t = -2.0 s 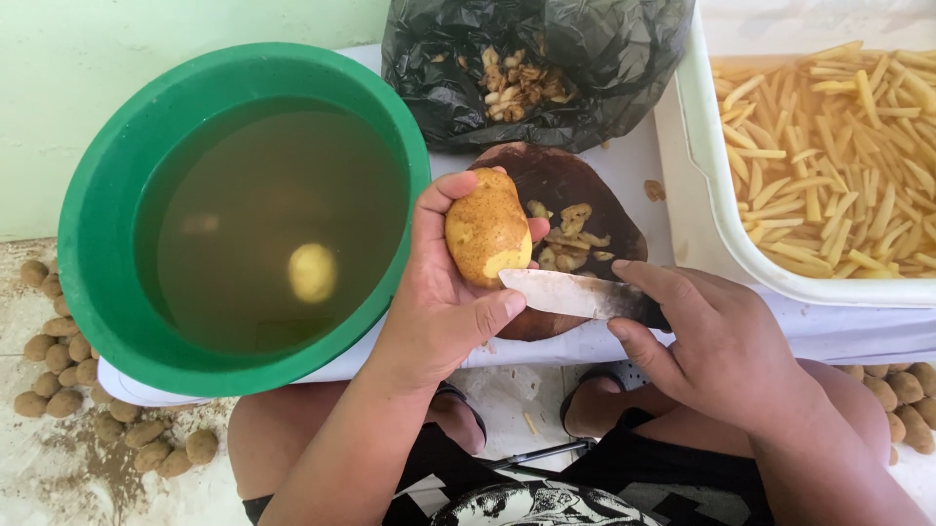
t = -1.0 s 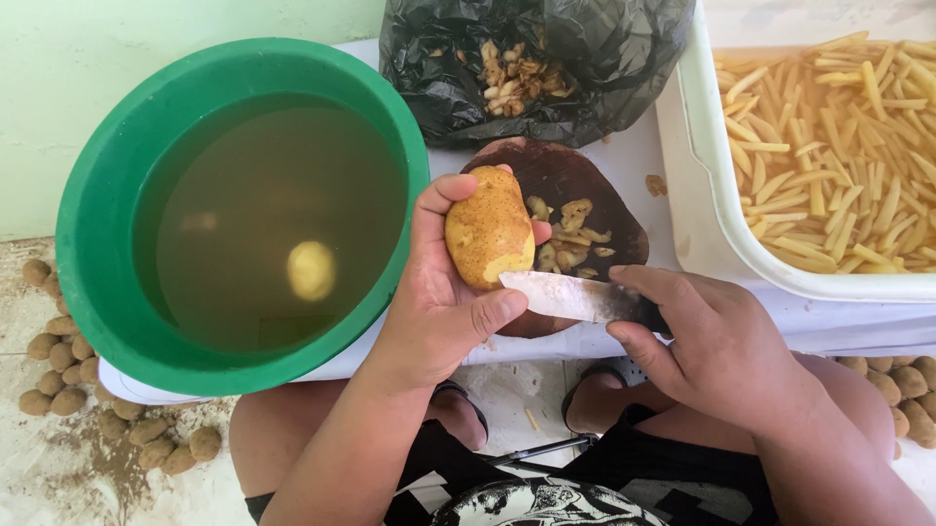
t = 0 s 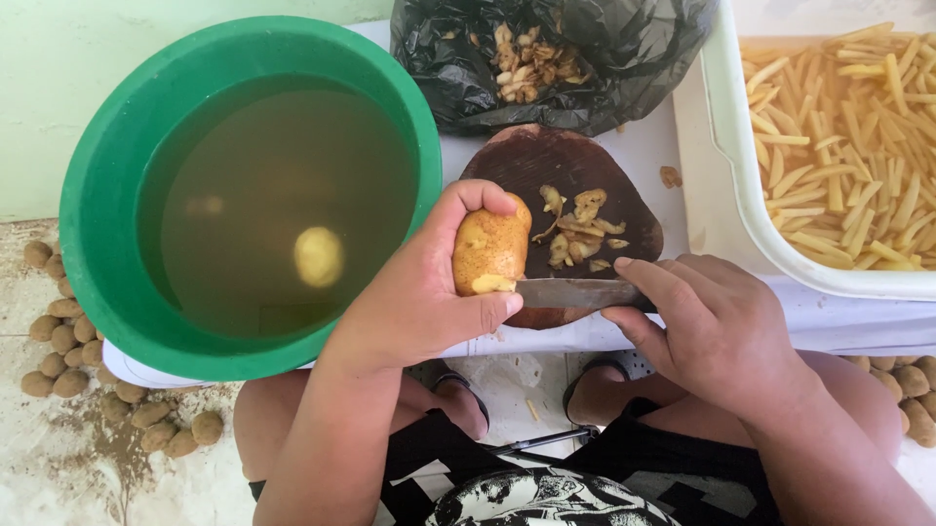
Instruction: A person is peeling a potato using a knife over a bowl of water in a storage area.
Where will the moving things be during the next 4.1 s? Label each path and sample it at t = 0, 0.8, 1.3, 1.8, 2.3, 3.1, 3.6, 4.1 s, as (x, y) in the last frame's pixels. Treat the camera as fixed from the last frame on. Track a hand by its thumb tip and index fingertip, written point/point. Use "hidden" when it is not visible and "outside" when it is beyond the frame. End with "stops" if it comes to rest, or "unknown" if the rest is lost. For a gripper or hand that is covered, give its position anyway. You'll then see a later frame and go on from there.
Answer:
large partly peeled potato: (490, 245) (518, 242) (505, 228) (496, 206) (510, 208) (550, 258) (556, 262) (559, 261)
black-handled kitchen knife: (604, 294) (602, 298) (598, 291) (617, 262) (639, 236) (574, 326) (567, 327) (562, 318)
left hand: (513, 301)/(509, 217) (550, 315)/(521, 213) (547, 295)/(499, 213) (518, 225)/(495, 185) (493, 202)/(505, 177) (502, 224)/(560, 202) (518, 230)/(568, 213) (522, 256)/(563, 223)
right hand: (608, 313)/(630, 267) (609, 323)/(632, 267) (597, 316)/(623, 265) (631, 281)/(663, 238) (656, 282)/(680, 235) (605, 350)/(597, 302) (590, 346)/(580, 303) (584, 349)/(591, 294)

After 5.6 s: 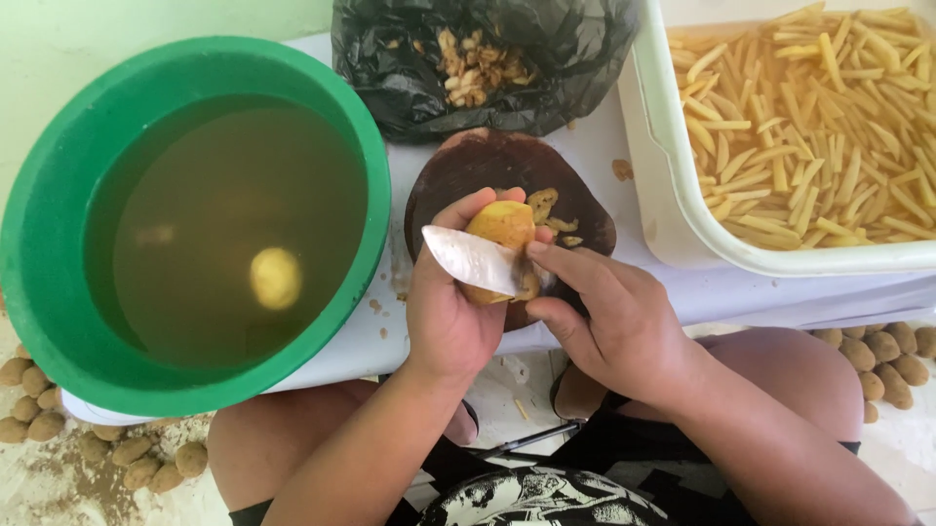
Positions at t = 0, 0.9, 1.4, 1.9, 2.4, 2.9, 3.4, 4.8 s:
large partly peeled potato: (497, 245) (471, 232) (485, 242) (479, 245) (462, 230) (468, 235) (483, 251) (453, 244)
black-handled kitchen knife: (512, 272) (500, 251) (500, 256) (493, 257) (495, 272) (493, 269) (493, 254) (532, 178)
left hand: (464, 232)/(488, 198) (439, 209)/(459, 184) (452, 216)/(471, 193) (445, 224)/(459, 197) (411, 216)/(447, 186) (421, 221)/(453, 193) (455, 228)/(475, 201) (406, 235)/(430, 209)
right hand: (535, 308)/(539, 249) (541, 291)/(523, 243) (535, 289)/(522, 228) (520, 295)/(516, 234) (524, 302)/(516, 242) (523, 302)/(517, 230) (524, 288)/(528, 222) (554, 231)/(551, 208)

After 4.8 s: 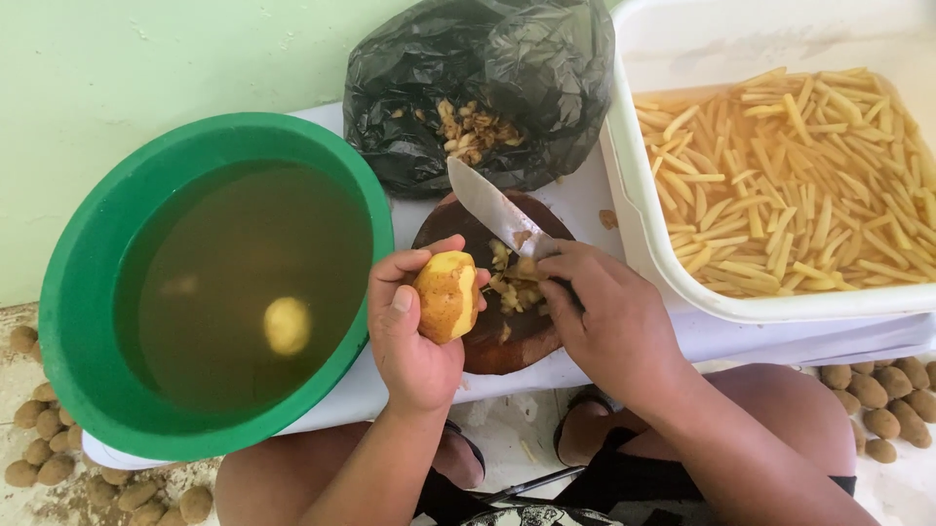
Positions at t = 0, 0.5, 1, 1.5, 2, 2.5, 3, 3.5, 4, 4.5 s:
large partly peeled potato: (446, 295) (445, 294) (459, 280) (483, 297) (479, 310) (452, 289) (443, 281) (438, 281) stops
black-handled kitchen knife: (519, 232) (533, 230) (528, 261) (507, 329) (512, 323) (530, 258) (531, 266) (536, 265) (530, 274) (523, 279)
left hand: (403, 289)/(426, 264) (402, 286)/(424, 260) (449, 286)/(440, 243) (480, 340)/(473, 282) (487, 349)/(486, 287) (428, 307)/(431, 253) (417, 281)/(423, 250) (397, 266)/(420, 246) (396, 271)/(419, 246) (409, 274)/(421, 248)
right hand: (541, 281)/(537, 259) (564, 292)/(522, 260) (547, 305)/(556, 256) (537, 359)/(521, 288) (544, 359)/(533, 302) (556, 306)/(551, 242) (551, 306)/(560, 237) (555, 319)/(562, 257) (555, 318)/(553, 274) (555, 322)/(548, 280)

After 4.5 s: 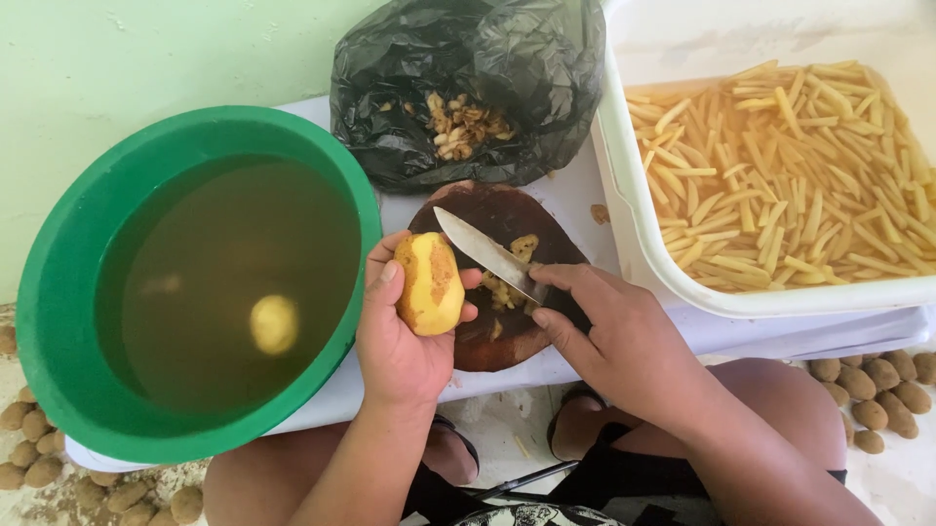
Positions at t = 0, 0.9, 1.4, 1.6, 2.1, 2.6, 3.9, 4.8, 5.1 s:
large partly peeled potato: (429, 282) (431, 272) (426, 275) (426, 274) (434, 278) (452, 292) (462, 309) (453, 314) (414, 296)
black-handled kitchen knife: (512, 272) (492, 323) (492, 330) (491, 331) (483, 333) (472, 341) (473, 340) (486, 293) (520, 233)
left hand: (396, 267)/(409, 242) (392, 268)/(409, 241) (392, 271)/(404, 242) (392, 270)/(404, 241) (389, 282)/(415, 250) (407, 298)/(430, 264) (419, 308)/(443, 278) (405, 285)/(428, 265) (364, 282)/(384, 252)
right hand: (544, 315)/(537, 273) (526, 350)/(519, 306) (524, 353)/(517, 314) (522, 355)/(516, 313) (515, 356)/(512, 319) (508, 367)/(502, 327) (507, 370)/(516, 305) (512, 325)/(505, 279) (544, 275)/(518, 252)

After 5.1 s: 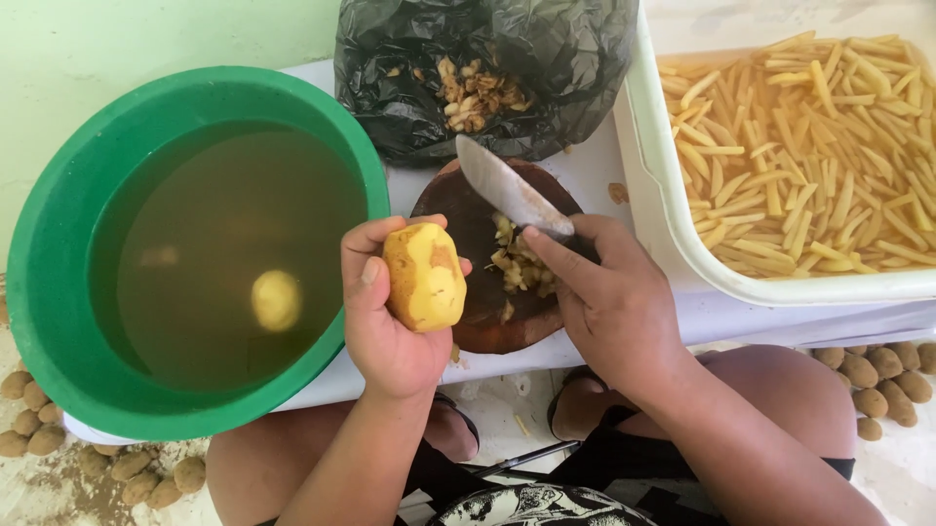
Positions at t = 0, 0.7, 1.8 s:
large partly peeled potato: (424, 276) (440, 251) (426, 254)
black-handled kitchen knife: (537, 212) (530, 258) (554, 308)
left hand: (371, 261)/(392, 229) (404, 236)/(406, 203) (459, 321)/(405, 203)
right hand: (560, 258)/(534, 233) (549, 290)/(571, 248) (575, 334)/(588, 284)

